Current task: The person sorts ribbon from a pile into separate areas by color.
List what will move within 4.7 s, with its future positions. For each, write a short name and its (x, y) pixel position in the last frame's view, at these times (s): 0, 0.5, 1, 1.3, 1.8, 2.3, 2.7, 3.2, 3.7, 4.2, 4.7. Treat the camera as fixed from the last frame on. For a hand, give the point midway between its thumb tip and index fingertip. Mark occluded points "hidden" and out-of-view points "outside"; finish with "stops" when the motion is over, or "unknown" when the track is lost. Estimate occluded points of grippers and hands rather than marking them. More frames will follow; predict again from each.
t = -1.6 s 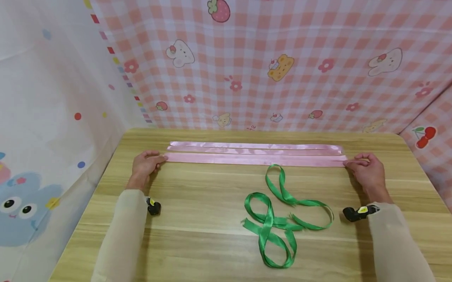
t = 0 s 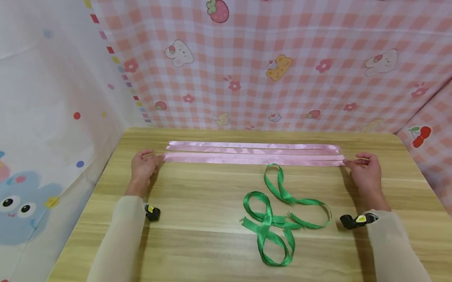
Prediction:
green satin ribbon: (282, 191) (282, 191) (282, 190) (277, 187) (266, 192) (262, 189) (260, 189) (259, 191) (265, 193) stops
left hand: (163, 153) (224, 163) (257, 163) (260, 163) (258, 181) (257, 180) (247, 179) (221, 183) (199, 184) (184, 185) (177, 183)
right hand: (342, 157) (294, 165) (277, 165) (272, 169) (266, 186) (262, 188) (268, 187) (297, 189) (332, 191) (353, 193) (357, 190)

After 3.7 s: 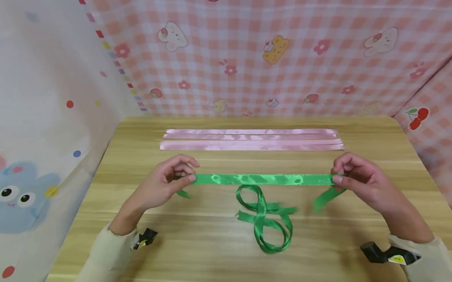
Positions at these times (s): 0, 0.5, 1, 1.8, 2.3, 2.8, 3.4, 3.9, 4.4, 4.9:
green satin ribbon: (263, 179) (266, 181) (265, 178) (263, 177) (259, 175) (253, 167) stops
left hand: (197, 171) (182, 173) (175, 171) (169, 169) (167, 167) (164, 161) (164, 160) (164, 159) (162, 156) (215, 168)
right hand: (328, 175) (349, 176) (353, 174) (353, 173) (344, 172) (337, 163) (336, 160) (336, 160) (339, 158) (293, 175)

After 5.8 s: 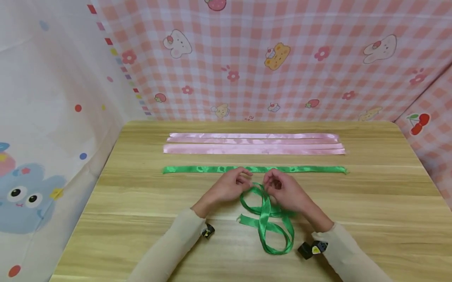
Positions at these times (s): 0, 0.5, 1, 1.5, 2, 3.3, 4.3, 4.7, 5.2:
green satin ribbon: (258, 187) (262, 180) (262, 185) (261, 179) (256, 185) (260, 184) (259, 177) (255, 174) (255, 175)
left hand: (251, 179) (255, 172) (245, 176) (210, 168) (192, 175) (167, 178) (163, 169) stops
right hand: (262, 184) (267, 176) (278, 184) (307, 181) (312, 182) (350, 178) (353, 172) (346, 168) (342, 169)

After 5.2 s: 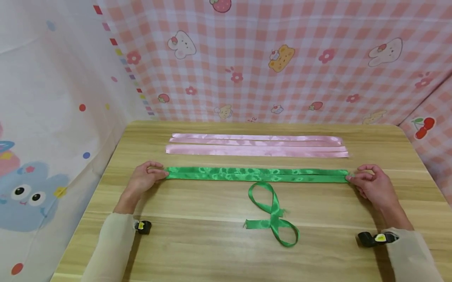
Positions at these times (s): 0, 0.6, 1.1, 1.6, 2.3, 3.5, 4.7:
green satin ribbon: (275, 215) (275, 215) (275, 215) (275, 215) (274, 214) (263, 181) (263, 192)
left hand: (168, 169) (167, 168) (166, 167) (202, 169) (250, 181) (222, 169) (221, 179)
right hand: (346, 172) (345, 172) (345, 171) (322, 173) (274, 182) (297, 178) (290, 185)

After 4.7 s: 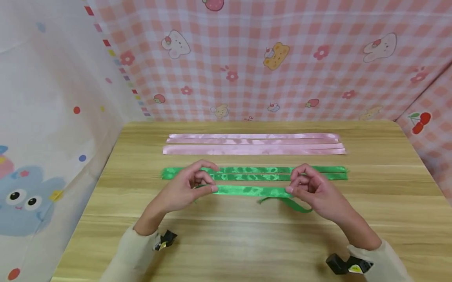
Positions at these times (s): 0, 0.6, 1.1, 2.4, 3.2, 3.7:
left hand: (217, 178) (187, 183) (175, 182) (165, 182) (164, 174) (165, 174)
right hand: (286, 183) (323, 182) (344, 186) (345, 185) (342, 177) (342, 177)

